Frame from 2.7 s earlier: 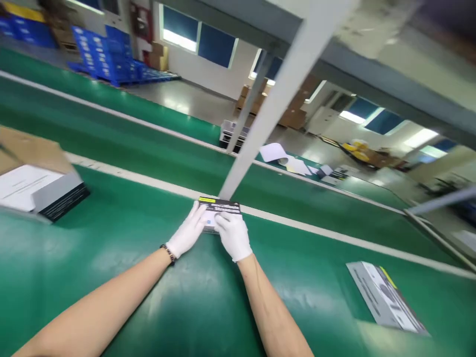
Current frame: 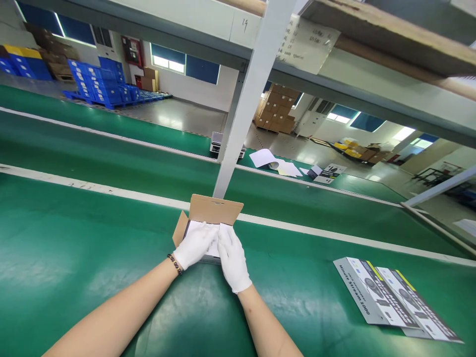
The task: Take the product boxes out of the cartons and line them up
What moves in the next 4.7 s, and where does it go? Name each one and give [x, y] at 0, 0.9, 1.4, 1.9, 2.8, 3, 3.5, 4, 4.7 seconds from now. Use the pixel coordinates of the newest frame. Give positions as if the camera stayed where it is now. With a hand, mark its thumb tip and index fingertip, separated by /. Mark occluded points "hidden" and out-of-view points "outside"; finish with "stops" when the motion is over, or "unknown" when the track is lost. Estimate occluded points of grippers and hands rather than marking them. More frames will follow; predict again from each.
printed Minute Stream product box: [207, 241] [210, 239] [207, 239] [213, 224] [213, 224] [213, 224] [213, 227] [215, 224] [240, 250]
right hand: [221, 241]/[217, 228] [236, 216]/[246, 204] [224, 243]/[225, 234] [225, 230]/[224, 223] [218, 225]/[218, 226] [203, 241]/[214, 234] [246, 224]/[241, 220] [215, 237]/[210, 239] [225, 255]/[232, 234]

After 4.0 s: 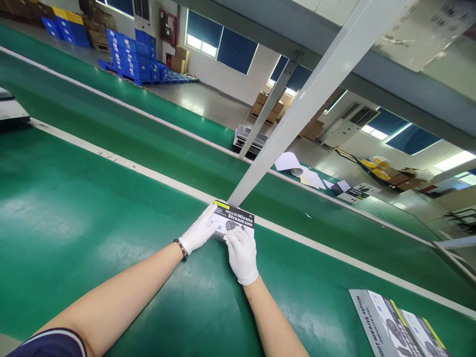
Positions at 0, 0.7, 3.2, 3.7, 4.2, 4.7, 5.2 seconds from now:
printed Minute Stream product box: [233, 223] [252, 254] [360, 321] stops
printed Minute Stream product box: hidden hidden [226, 236] [228, 236] [231, 236] [227, 222] [228, 220]
left hand: [217, 222]/[217, 205] [224, 239]/[226, 229] unknown
right hand: [230, 235]/[224, 236] [236, 255]/[246, 236] [238, 240]/[235, 227] [238, 243]/[232, 230] [264, 220]/[252, 217] [240, 229]/[239, 220] [237, 234]/[239, 226]

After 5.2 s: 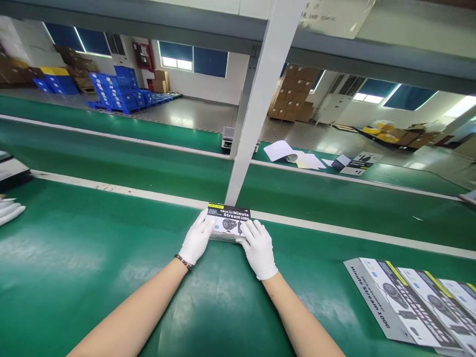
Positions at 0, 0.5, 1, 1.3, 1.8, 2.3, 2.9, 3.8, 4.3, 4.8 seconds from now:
printed Minute Stream product box: [227, 222] [225, 222] [228, 222] [228, 221] [226, 221] [224, 223] [221, 225] [223, 221] [257, 252] [377, 292]
left hand: [212, 220]/[215, 214] [213, 224]/[212, 208] [212, 222]/[214, 216] [212, 221]/[217, 217] [211, 221]/[212, 208] [213, 221]/[213, 209] [215, 222]/[216, 208] [218, 224]/[215, 208] [221, 238]/[225, 229] [218, 236]/[222, 230]
right hand: [239, 234]/[239, 225] [242, 234]/[235, 227] [241, 233]/[234, 228] [241, 233]/[235, 229] [229, 223]/[233, 225] [223, 233]/[229, 233] [265, 212]/[261, 213] [230, 233]/[226, 236] [232, 252]/[240, 230] [348, 267]/[358, 260]

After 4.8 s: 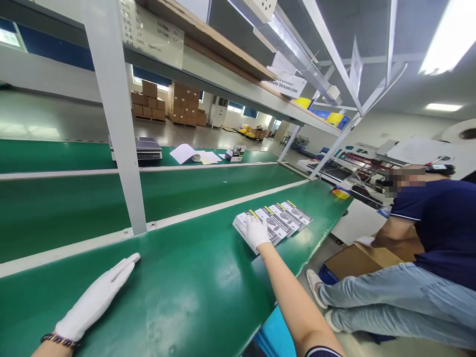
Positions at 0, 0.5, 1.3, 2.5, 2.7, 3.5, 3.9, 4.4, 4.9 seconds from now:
printed Minute Stream product box: hidden hidden hidden [128, 272] [133, 268] [131, 271] [139, 250] [141, 246] [141, 243]
right hand: [243, 224]/[247, 216] [148, 262]/[147, 251] [142, 260]/[138, 261] [148, 263]/[140, 271] [147, 265]/[139, 269] [155, 259]/[155, 252] [158, 248]/[157, 241] [158, 246]/[154, 243] [164, 239]/[157, 243]

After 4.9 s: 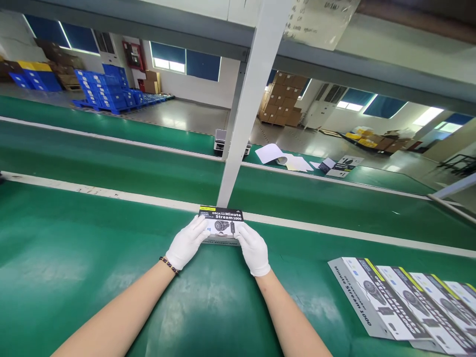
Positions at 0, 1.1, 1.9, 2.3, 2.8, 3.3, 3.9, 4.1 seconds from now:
printed Minute Stream product box: [220, 224] [218, 225] [219, 225] [219, 225] [218, 225] [280, 266] [380, 294] [383, 303]
left hand: [206, 231]/[209, 223] [208, 227]/[204, 210] [208, 227]/[206, 210] [209, 227]/[205, 210] [210, 226]/[204, 209] [212, 237]/[220, 233] stops
right hand: [238, 231]/[231, 230] [219, 231]/[226, 240] [228, 240]/[217, 238] [224, 237]/[218, 234] [224, 231]/[224, 228] [256, 257]/[264, 237] [354, 273]/[367, 266] [287, 248]/[300, 242]

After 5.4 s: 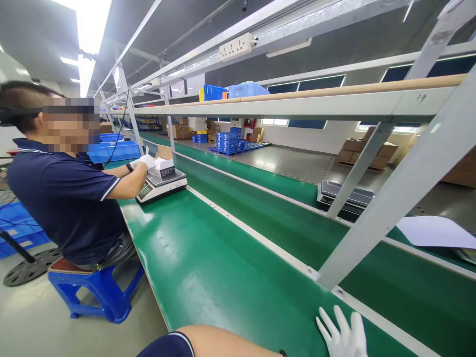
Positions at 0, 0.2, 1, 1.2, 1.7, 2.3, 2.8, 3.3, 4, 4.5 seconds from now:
printed Minute Stream product box: [160, 168] [160, 168] [160, 168] [160, 168] [160, 168] [160, 168] [195, 218] [308, 314] [336, 334] [353, 344]

